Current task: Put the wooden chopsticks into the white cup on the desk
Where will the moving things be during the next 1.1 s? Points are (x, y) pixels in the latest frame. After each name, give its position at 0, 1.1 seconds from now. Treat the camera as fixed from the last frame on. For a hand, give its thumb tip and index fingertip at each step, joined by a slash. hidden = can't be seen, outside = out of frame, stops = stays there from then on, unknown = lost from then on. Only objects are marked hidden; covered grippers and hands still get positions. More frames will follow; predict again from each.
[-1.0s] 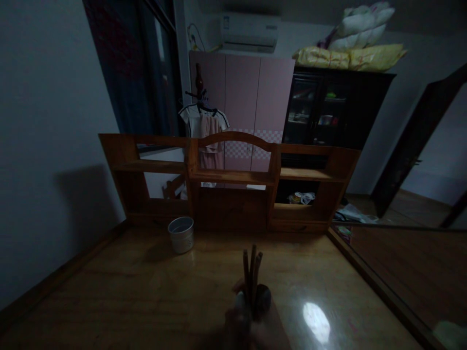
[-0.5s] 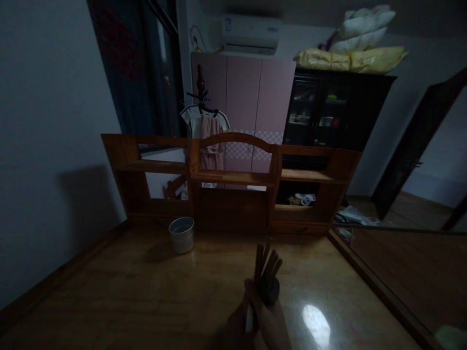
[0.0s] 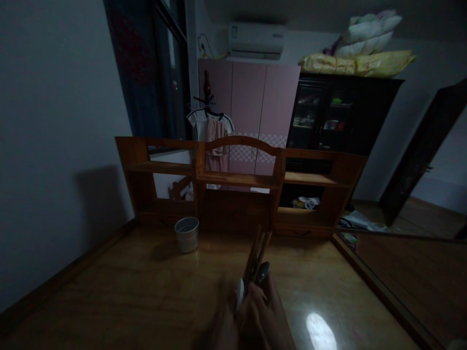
white ceramic spoon: (240, 295) (229, 282)
large metal spoon: (263, 273) (243, 274)
bunch of wooden chopsticks: (255, 261) (235, 262)
left hand: (245, 306)/(247, 293) (222, 304)/(224, 285)
right hand: (252, 284)/(251, 271) (236, 304)/(230, 285)

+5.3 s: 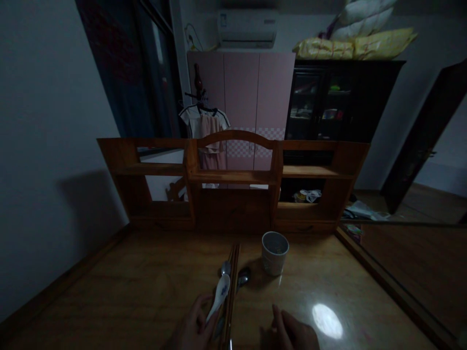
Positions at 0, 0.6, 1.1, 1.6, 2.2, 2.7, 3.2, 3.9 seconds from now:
wooden chopstick: hidden hidden hidden hidden hidden hidden (280, 287) (276, 296)
left hand: (214, 309)/(213, 301) (214, 301)/(218, 296) (230, 316)/(229, 310) (229, 316)/(226, 324) (229, 307)/(228, 324) unknown

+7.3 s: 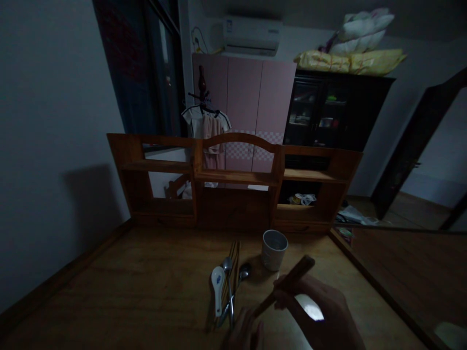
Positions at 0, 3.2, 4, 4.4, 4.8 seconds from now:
wooden chopstick: (285, 286) (299, 301) (317, 303) (320, 304) (297, 300)
wooden chopstick: (281, 283) (227, 296) (204, 296) stops
left hand: (256, 323)/(258, 309) (216, 312)/(213, 308) (237, 295)/(237, 283) unknown
right hand: (282, 293)/(278, 293) (297, 283)/(294, 289) (315, 291)/(307, 278) (317, 293)/(308, 284) (297, 287)/(290, 282)

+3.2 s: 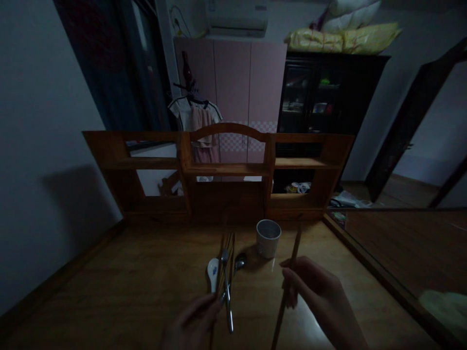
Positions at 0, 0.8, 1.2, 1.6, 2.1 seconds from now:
wooden chopstick: (287, 287) (307, 286) (309, 287) (287, 286) (273, 279)
wooden chopstick: (217, 287) (194, 289) stops
wooden chopstick: hidden hidden hidden (240, 264) (268, 279)
left hand: (210, 302)/(208, 298) (232, 284)/(232, 273) unknown
right hand: (285, 270)/(283, 275) (304, 275)/(297, 263) (306, 278)/(299, 269) (286, 273)/(280, 269) (270, 285)/(273, 291)

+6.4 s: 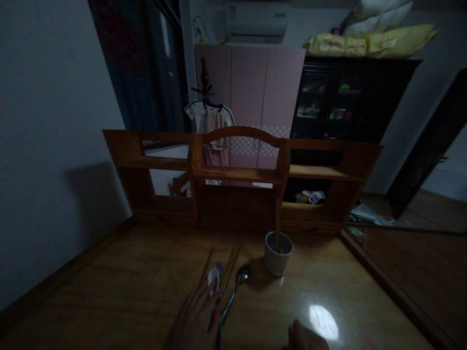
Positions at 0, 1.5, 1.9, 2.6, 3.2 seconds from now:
left hand: (216, 308)/(221, 294) (210, 296)/(216, 290) (210, 297)/(217, 294) (212, 301)/(216, 297) (222, 305)/(220, 299)

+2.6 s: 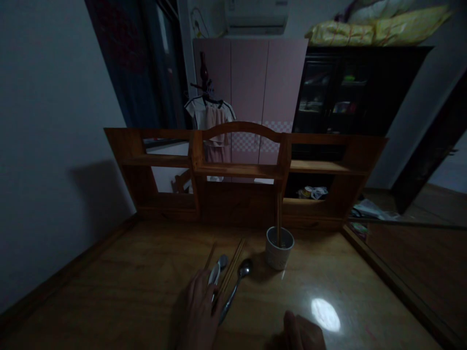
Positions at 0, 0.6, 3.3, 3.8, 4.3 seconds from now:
wooden chopstick: (231, 269) (238, 274) hidden (304, 303) hidden
left hand: (215, 293)/(219, 289) (224, 297)/(222, 291) unknown

